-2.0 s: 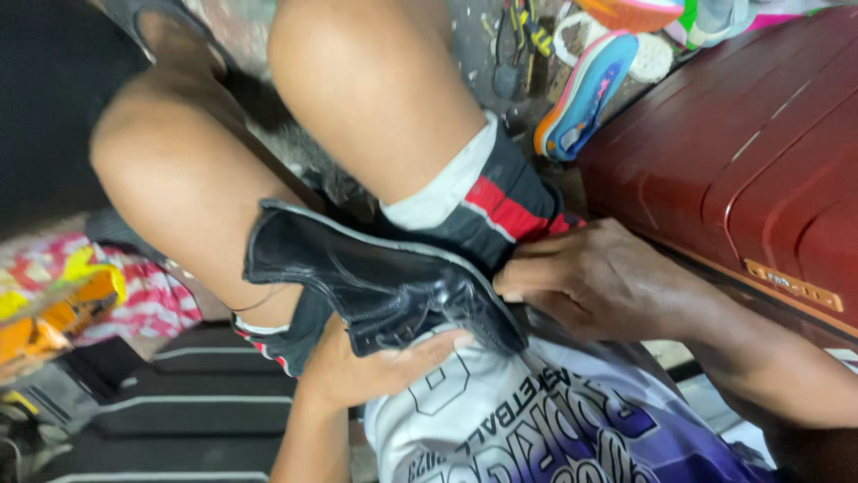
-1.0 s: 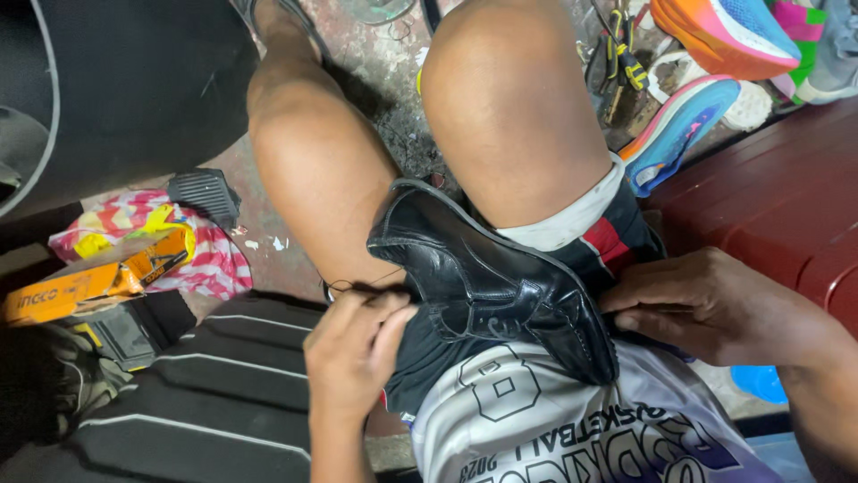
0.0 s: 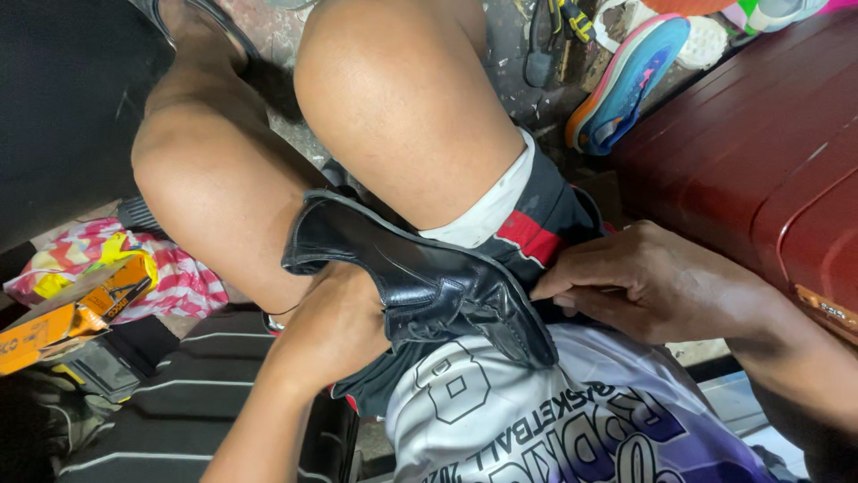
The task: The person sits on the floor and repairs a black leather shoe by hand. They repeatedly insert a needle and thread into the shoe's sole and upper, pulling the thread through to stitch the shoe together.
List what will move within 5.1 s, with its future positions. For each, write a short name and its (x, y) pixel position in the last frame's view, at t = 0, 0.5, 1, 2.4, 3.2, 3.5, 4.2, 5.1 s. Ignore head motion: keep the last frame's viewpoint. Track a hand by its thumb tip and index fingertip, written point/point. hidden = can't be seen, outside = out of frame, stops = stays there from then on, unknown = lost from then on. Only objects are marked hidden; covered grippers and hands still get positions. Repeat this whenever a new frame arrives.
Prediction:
black leather shoe: (413, 279) (414, 285) (415, 292) (409, 288) (415, 276) (396, 277) (384, 278) (394, 289)
stitching awl with brass collar: (539, 299) (528, 307) hidden hidden hidden hidden (550, 326) (545, 317)
black stitching thread: (284, 309) (294, 306) (290, 312) (298, 320) (305, 305) (307, 313) (477, 339) (505, 346)
left hand: (413, 310)/(421, 278) (434, 312)/(440, 279) (443, 319)/(448, 292) (420, 324)/(422, 285) (367, 328)/(361, 319) (563, 309)/(561, 276) (445, 357)/(481, 316) (533, 393)/(529, 254)
right hand: (573, 299)/(543, 289) (552, 313)/(528, 300) (562, 340)/(525, 304) (531, 307)/(592, 280) (575, 295)/(639, 275) (576, 311)/(630, 283) (526, 333)/(520, 324) (526, 329)/(528, 321)

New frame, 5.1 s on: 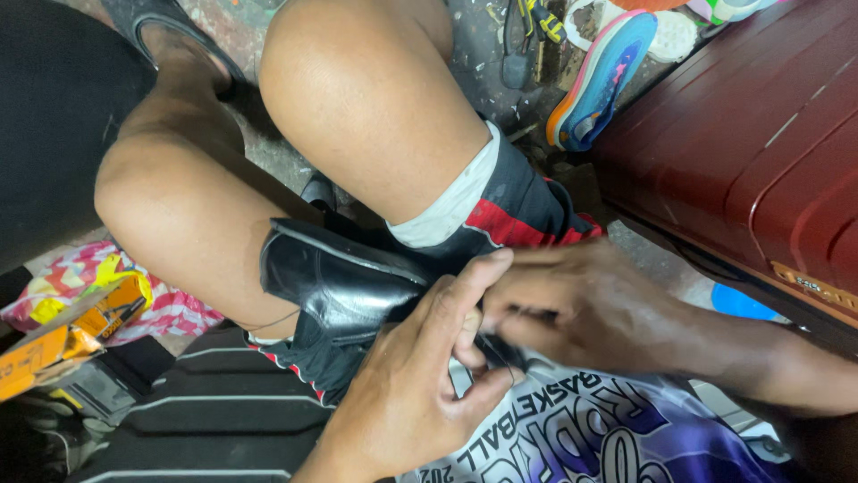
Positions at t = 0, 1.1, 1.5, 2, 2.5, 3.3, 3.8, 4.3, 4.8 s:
black leather shoe: (375, 293) (378, 286) (398, 286) (414, 297) (417, 288) (398, 295) (404, 298) (395, 306) (392, 295)
stitching awl with brass collar: (526, 314) (531, 322) (582, 280) hidden hidden (535, 304) (546, 295) (541, 304) (531, 307)
black stitching thread: (483, 342) (527, 327) (367, 334) (249, 339) (176, 444) (275, 313) (279, 318) (254, 326) (266, 301)
left hand: (514, 389)/(503, 252) (515, 360)/(515, 228) (329, 324)/(351, 322) (344, 338)/(329, 304) (277, 347)/(297, 348) (133, 347)/(145, 395) (248, 324)/(249, 322) (407, 331)/(402, 292) (409, 333)/(399, 294)
right hand: (508, 326)/(510, 318) (545, 311)/(514, 258) (593, 277)/(541, 237) (535, 350)/(516, 265) (538, 336)/(516, 257) (498, 353)/(477, 284) (509, 346)/(488, 274) (506, 358)/(480, 286) (498, 365)/(475, 281)

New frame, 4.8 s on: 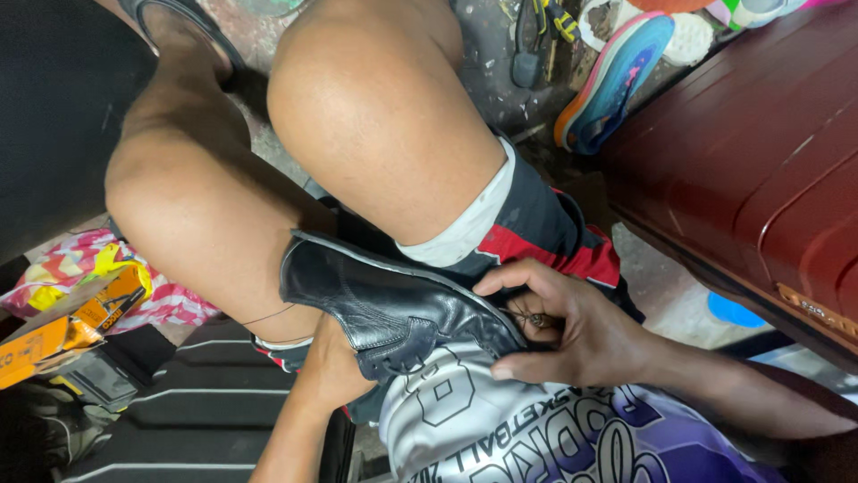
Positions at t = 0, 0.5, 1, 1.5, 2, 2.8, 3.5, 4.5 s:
black leather shoe: (395, 306) (401, 309) (402, 307) (405, 301) (412, 294) (394, 233) (424, 172) (355, 258)
stitching awl with brass collar: (536, 319) (549, 293) (563, 264) (579, 231) (526, 256) hidden hidden (466, 310)
black stitching thread: (268, 317) (269, 318) (270, 316) (276, 308) (286, 305) (285, 349) stops
left hand: (410, 339)/(401, 300) (403, 333)/(391, 296) (400, 333)/(395, 306) (401, 333)/(396, 289) (410, 325)/(408, 304) (401, 232)/(399, 230) (462, 159)/(437, 168) (315, 292)/(321, 204)
right hand: (501, 377)/(480, 290) (587, 383)/(550, 275) (560, 332)/(566, 322) (579, 270)/(578, 298) (507, 273)/(529, 293) (531, 293)/(445, 227) outside (402, 346)/(382, 313)

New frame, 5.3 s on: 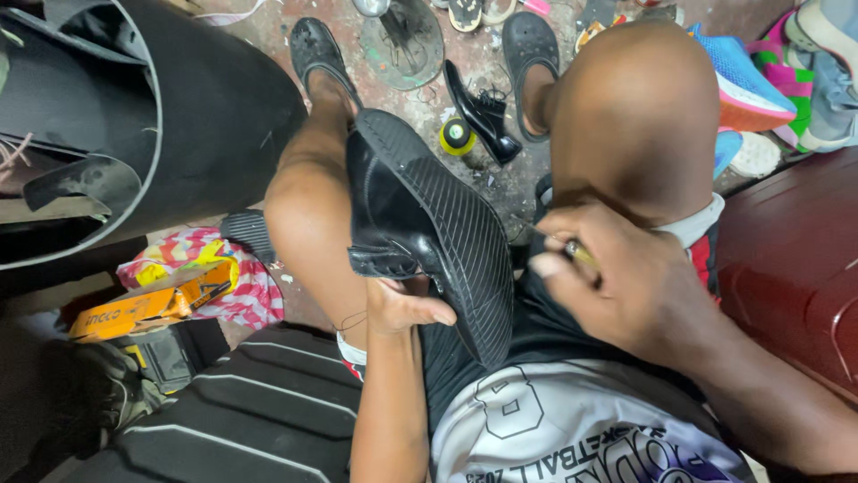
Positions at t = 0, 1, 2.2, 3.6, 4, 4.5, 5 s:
black leather shoe: (432, 231) (436, 225) (468, 294) (460, 280) (466, 282) (447, 287) (462, 285)
stitching awl with brass collar: (579, 255) (531, 297) (574, 336) hidden hidden (562, 332) (589, 314)
left hand: (450, 323)/(424, 217) (487, 321)/(457, 237) (531, 369)/(521, 335) (515, 352)/(518, 315) (505, 355)/(518, 338) (502, 349)/(506, 322) (511, 336)/(510, 309)
right hand: (556, 260)/(553, 236) (567, 316)/(529, 283) (610, 343)/(576, 326) (563, 353)/(555, 342) (582, 343)/(566, 334) (584, 334)/(565, 323) (603, 322)/(573, 309)

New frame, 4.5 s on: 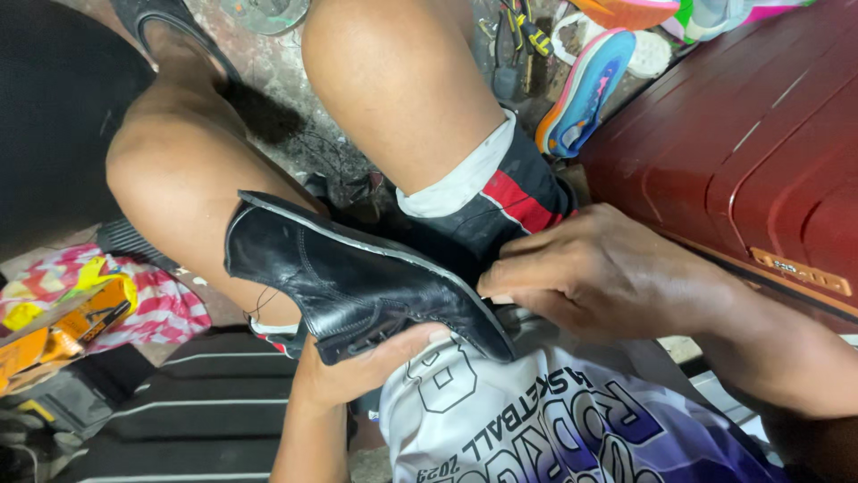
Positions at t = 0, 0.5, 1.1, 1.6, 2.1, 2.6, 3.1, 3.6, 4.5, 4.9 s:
black leather shoe: (362, 279) (377, 274) (366, 292) (360, 313) (372, 308) (375, 299) (373, 291) (382, 287) stops
stitching awl with brass collar: (493, 299) (518, 273) (548, 241) hidden hidden hidden (490, 253) (512, 263) (533, 263) (512, 271)
black stitching thread: (265, 298) (265, 298) (265, 298) (265, 298) (265, 298) (265, 298) hidden hidden (293, 348) hidden
left hand: (437, 330)/(435, 301) (444, 314)/(437, 287) (450, 336)/(442, 305) (447, 343)/(445, 317) (452, 323)/(447, 302) (441, 311)/(431, 293) (437, 304)/(428, 287) (202, 352)/(220, 348) (271, 381)/(280, 383) (381, 334)/(383, 299)
right hand: (517, 296)/(494, 289) (532, 279)/(499, 273) (525, 283)/(500, 287) (538, 292)/(499, 280) (544, 279)/(497, 263) (516, 266)/(475, 262) (511, 247)/(476, 254) (528, 269)/(494, 265) (533, 277)/(500, 273) (522, 276)/(502, 271)

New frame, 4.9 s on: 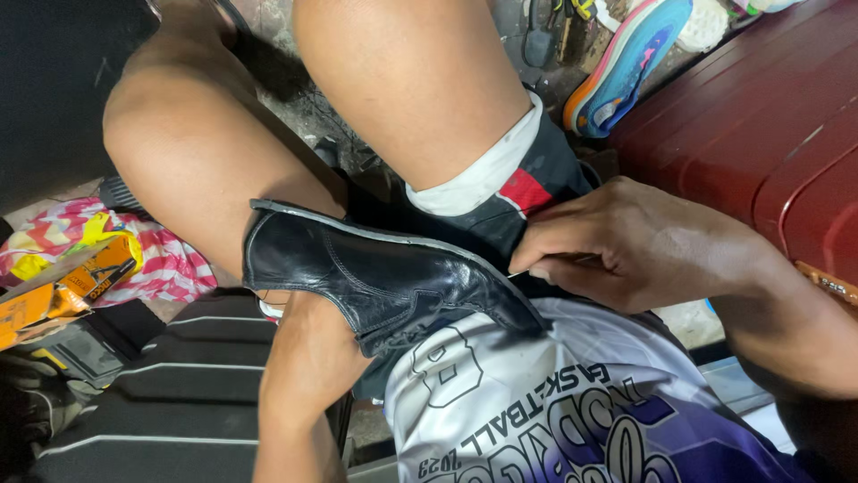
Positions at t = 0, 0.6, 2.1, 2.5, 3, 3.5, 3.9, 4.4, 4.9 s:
black leather shoe: (389, 275) (392, 285) (392, 278) (404, 278) (448, 235) (435, 252) (427, 268) (402, 282) (412, 276)
stitching awl with brass collar: (534, 268) (510, 286) hidden (590, 243) (596, 239) (571, 275) (549, 306) (603, 314) hidden
black stitching thread: hidden hidden (267, 291) (297, 300) (307, 286) (328, 292) (503, 328) (501, 351) (518, 351)
left hand: (388, 321)/(392, 285) (423, 306)/(425, 288) (403, 308)/(402, 276) (408, 310)/(397, 276) (536, 321)/(514, 283) (512, 281)/(512, 272) (435, 340)/(442, 295) (516, 368)/(517, 263) (529, 363)/(494, 220)
right hand: (543, 275)/(522, 267) (543, 293)/(515, 280) (529, 287)/(582, 256) (584, 236)/(635, 227) (577, 259)/(633, 242) (563, 302)/(593, 265) (516, 303)/(502, 288) (552, 356)/(547, 342) (785, 48)/(809, 19)

